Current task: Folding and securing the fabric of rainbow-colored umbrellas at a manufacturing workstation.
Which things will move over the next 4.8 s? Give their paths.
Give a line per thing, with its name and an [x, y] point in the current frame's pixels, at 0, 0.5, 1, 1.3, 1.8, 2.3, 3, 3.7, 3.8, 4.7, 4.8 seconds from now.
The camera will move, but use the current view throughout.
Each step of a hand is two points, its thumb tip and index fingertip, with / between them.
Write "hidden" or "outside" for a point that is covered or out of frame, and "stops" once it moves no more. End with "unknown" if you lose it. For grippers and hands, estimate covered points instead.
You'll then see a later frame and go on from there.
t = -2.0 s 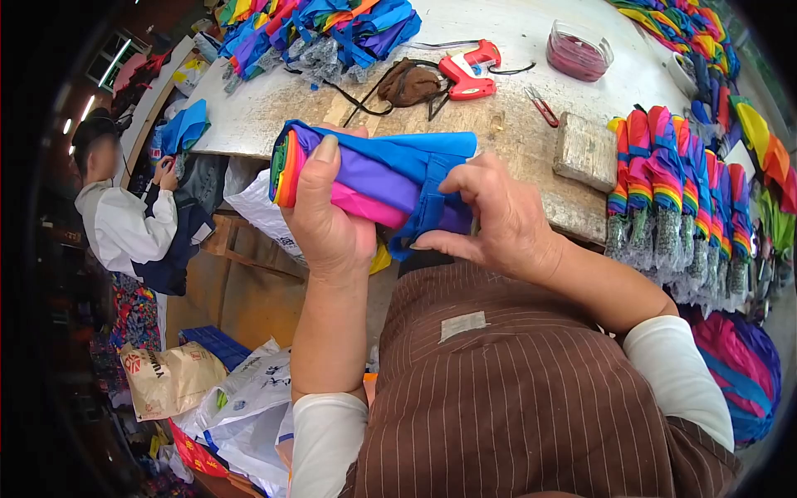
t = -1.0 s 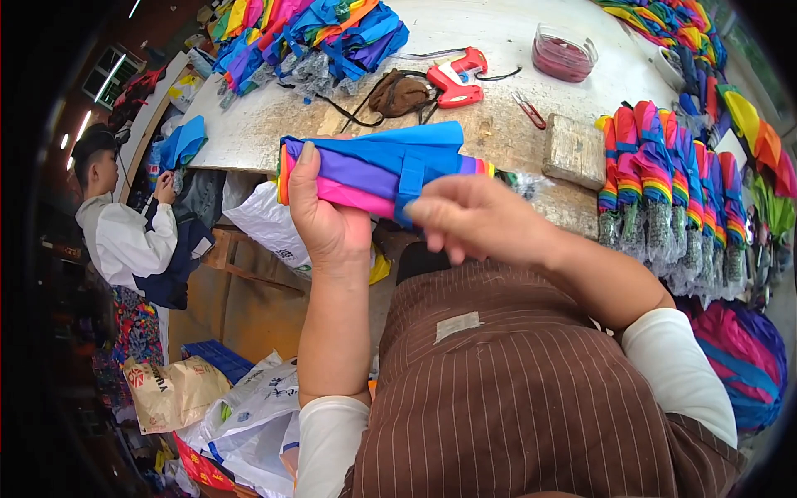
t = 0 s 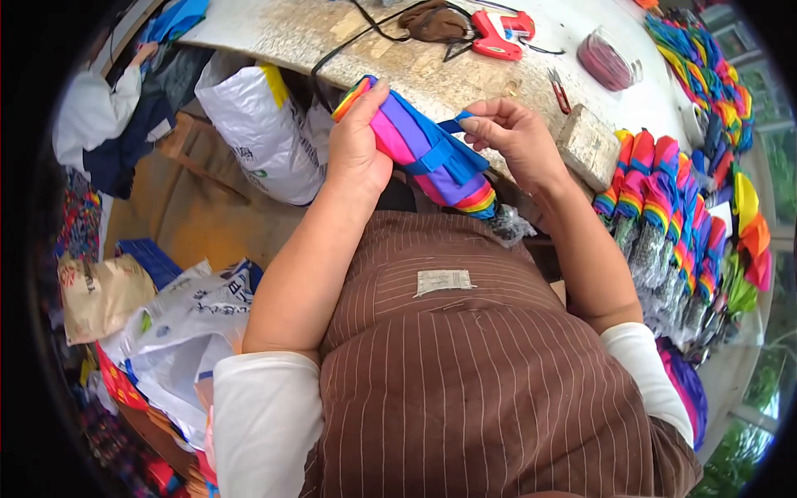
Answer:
rolled rainbow umbrella with blue strap: [423, 152] [417, 142] [483, 152] [509, 142] [705, 268] hidden hidden hidden hidden hidden hidden
left hand: [384, 85]/[382, 83] [387, 81]/[381, 81] [410, 53]/[426, 20] outside [393, 52]/[408, 61] [397, 57]/[402, 63] outside outside outside outside [463, 23]/[447, 35]
right hand: [465, 121]/[467, 115] [441, 173]/[436, 164] [456, 231]/[434, 164] [493, 172]/[510, 102] [713, 238]/[731, 243] [478, 103]/[487, 78] [468, 104]/[478, 76] [491, 81]/[488, 63] [513, 63]/[497, 54] outside unknown

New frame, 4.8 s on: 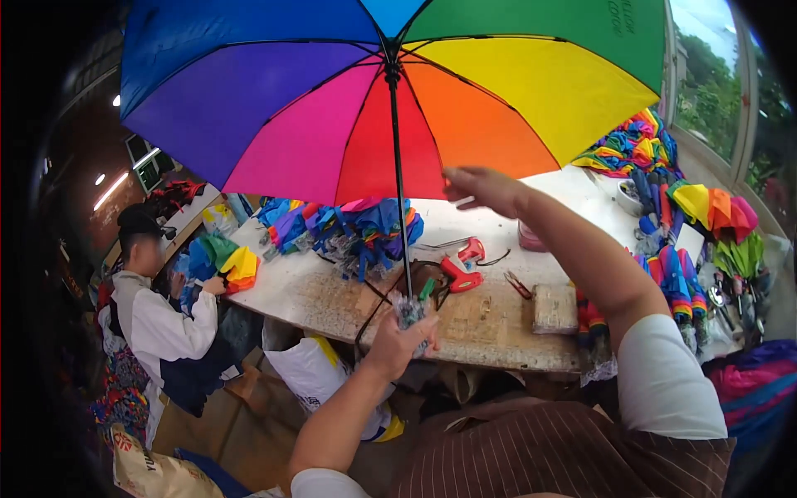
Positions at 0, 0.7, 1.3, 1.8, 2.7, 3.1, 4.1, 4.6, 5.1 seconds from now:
rainbow umbrella with loose canopy: [394, 106] [513, 79] [486, 99] [417, 245] [409, 281] [429, 270] [411, 352] [427, 365] [411, 376]
left hand: [433, 317]/[429, 325] [440, 382]/[437, 375] [415, 384]/[390, 355] [404, 329]/[372, 304] [440, 344]/[418, 320] [423, 359]/[384, 335] [409, 416]/[412, 411] [413, 382]/[424, 373] [388, 389]/[391, 376]
right hand: [448, 169]/[444, 181] [494, 76]/[494, 83] [462, 112]/[460, 125] [417, 265]/[408, 273] [422, 311]/[414, 321] [425, 283]/[420, 293] [440, 386]/[424, 382] [449, 415]/[442, 420] [449, 414]/[437, 419]

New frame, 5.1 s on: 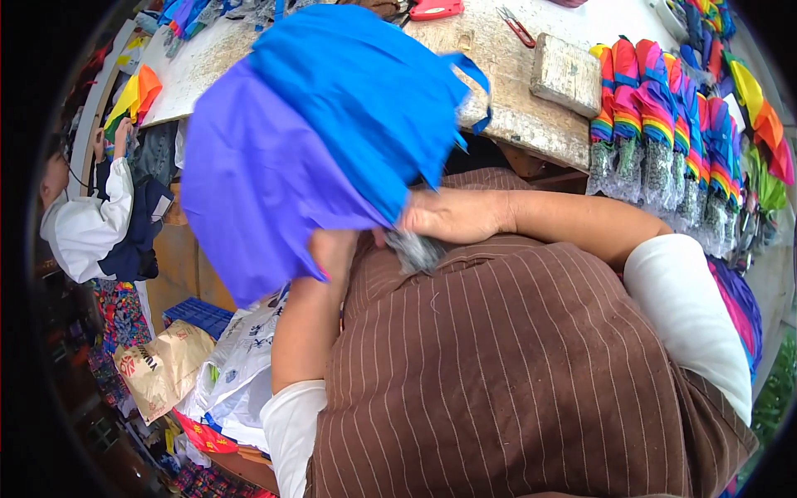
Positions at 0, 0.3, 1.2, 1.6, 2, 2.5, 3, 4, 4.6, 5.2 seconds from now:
rainbow umbrella with loose canopy: [336, 149] [277, 138] [254, 156] [236, 157] [220, 158] [220, 158] [213, 163] [231, 126] [223, 129] [223, 117]
red-handled thread snips: [518, 29] [518, 29] [458, 35] [368, 112] [310, 144] [292, 157] [287, 167] [321, 133] [298, 108] [313, 42]
left hand: [306, 174]/[311, 150] [241, 135]/[251, 122] [210, 167]/[236, 158] [204, 159]/[217, 143] [190, 167]/[203, 139] [190, 166]/[202, 142] [186, 174]/[195, 150] [171, 186]/[175, 161] [173, 199]/[185, 163] [177, 180]/[188, 158]
right hand: [396, 221]/[380, 221] [398, 172]/[389, 156] [461, 16]/[439, 25] [365, 79]/[351, 130] [308, 130]/[303, 167] [282, 150]/[287, 180] [282, 158]/[284, 194] [329, 126]/[330, 172] [308, 108]/[312, 153] [324, 39]/[305, 91]

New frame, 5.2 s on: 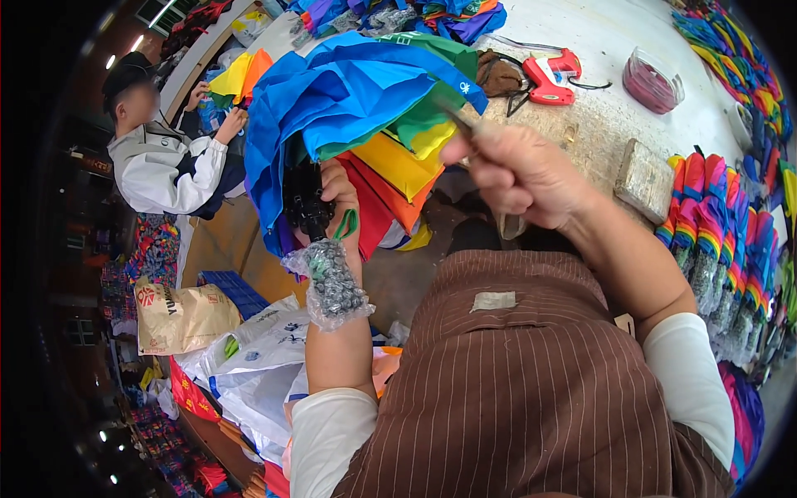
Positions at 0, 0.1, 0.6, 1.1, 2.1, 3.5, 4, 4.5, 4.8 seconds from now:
rainbow umbrella with loose canopy: [349, 143] [346, 141] [357, 153] [354, 140] [361, 151] [362, 157] [360, 163] [363, 167] [364, 169]
red-handled thread snips: [467, 124] [478, 99] [456, 185] [459, 191] [465, 204] [479, 165] [468, 175] [467, 177] [475, 176]
left hand: [288, 182]/[305, 167] [284, 183]/[303, 162] [301, 184]/[335, 149] [299, 179]/[316, 155] [304, 180]/[320, 157] [291, 188]/[326, 158] [299, 187]/[332, 162] [302, 190]/[336, 167] [305, 190]/[339, 171]
right hand: [475, 124]/[445, 162] [484, 115]/[456, 133] [478, 171]/[455, 158] [467, 222]/[459, 224] [468, 178]/[445, 229] [490, 186]/[486, 150] [481, 195]/[476, 159] [481, 193]/[476, 163] [486, 192]/[487, 167]

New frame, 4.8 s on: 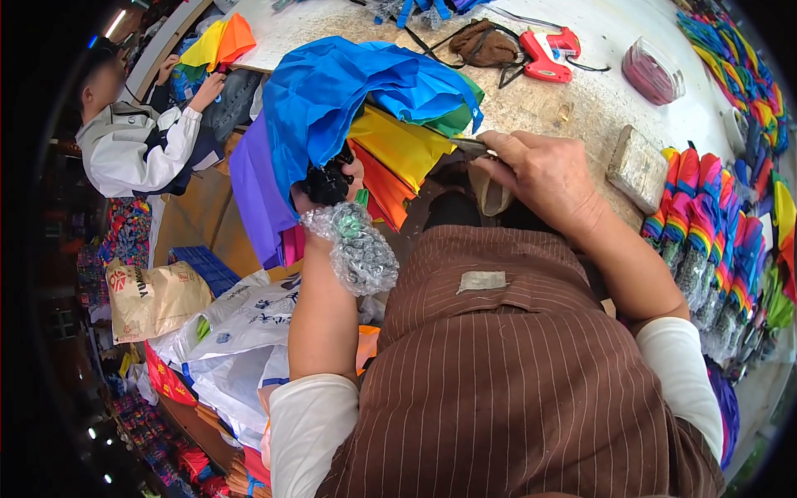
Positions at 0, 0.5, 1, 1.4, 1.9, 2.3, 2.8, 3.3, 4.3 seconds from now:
rainbow umbrella with loose canopy: [349, 137] [346, 137] [352, 132] [339, 138] [347, 149] [350, 152] [338, 146] [337, 153] [336, 142]
red-handled thread snips: [478, 149] [551, 139] [579, 153] stops
left hand: [281, 159]/[320, 138] [276, 162]/[314, 135] [295, 152]/[322, 137] [291, 151]/[320, 129] [342, 143]/[363, 130] [343, 141]/[364, 121] [316, 136]/[334, 122] [310, 140]/[338, 129] [276, 144]/[291, 126]
right hand: [485, 168]/[488, 141] [545, 149]/[554, 141] [460, 163]/[470, 157] [449, 189]/[453, 197] [455, 126]/[466, 116] [460, 147]/[489, 137] [438, 222]/[449, 214] [429, 146]/[435, 132] [438, 275]/[457, 257]

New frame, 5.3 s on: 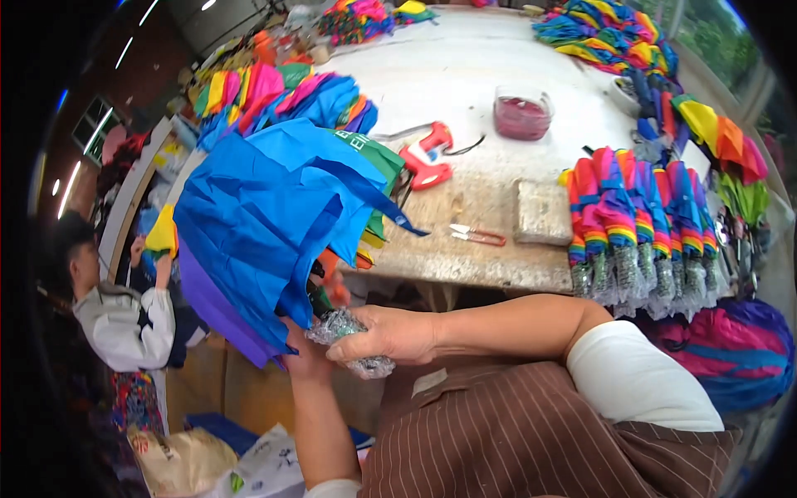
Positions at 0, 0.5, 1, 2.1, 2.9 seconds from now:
rainbow umbrella with loose canopy: [286, 230] [278, 269] [294, 297] [368, 264] [459, 246]
left hand: [294, 317]/[312, 286] [260, 338]/[249, 322] [268, 311]/[265, 287] [338, 290]/[322, 268] [324, 329]/[322, 333]
right hand: [330, 355]/[326, 353] [344, 381]/[362, 388] [370, 316]/[366, 358] [402, 368]/[369, 315] [477, 303]/[465, 255]

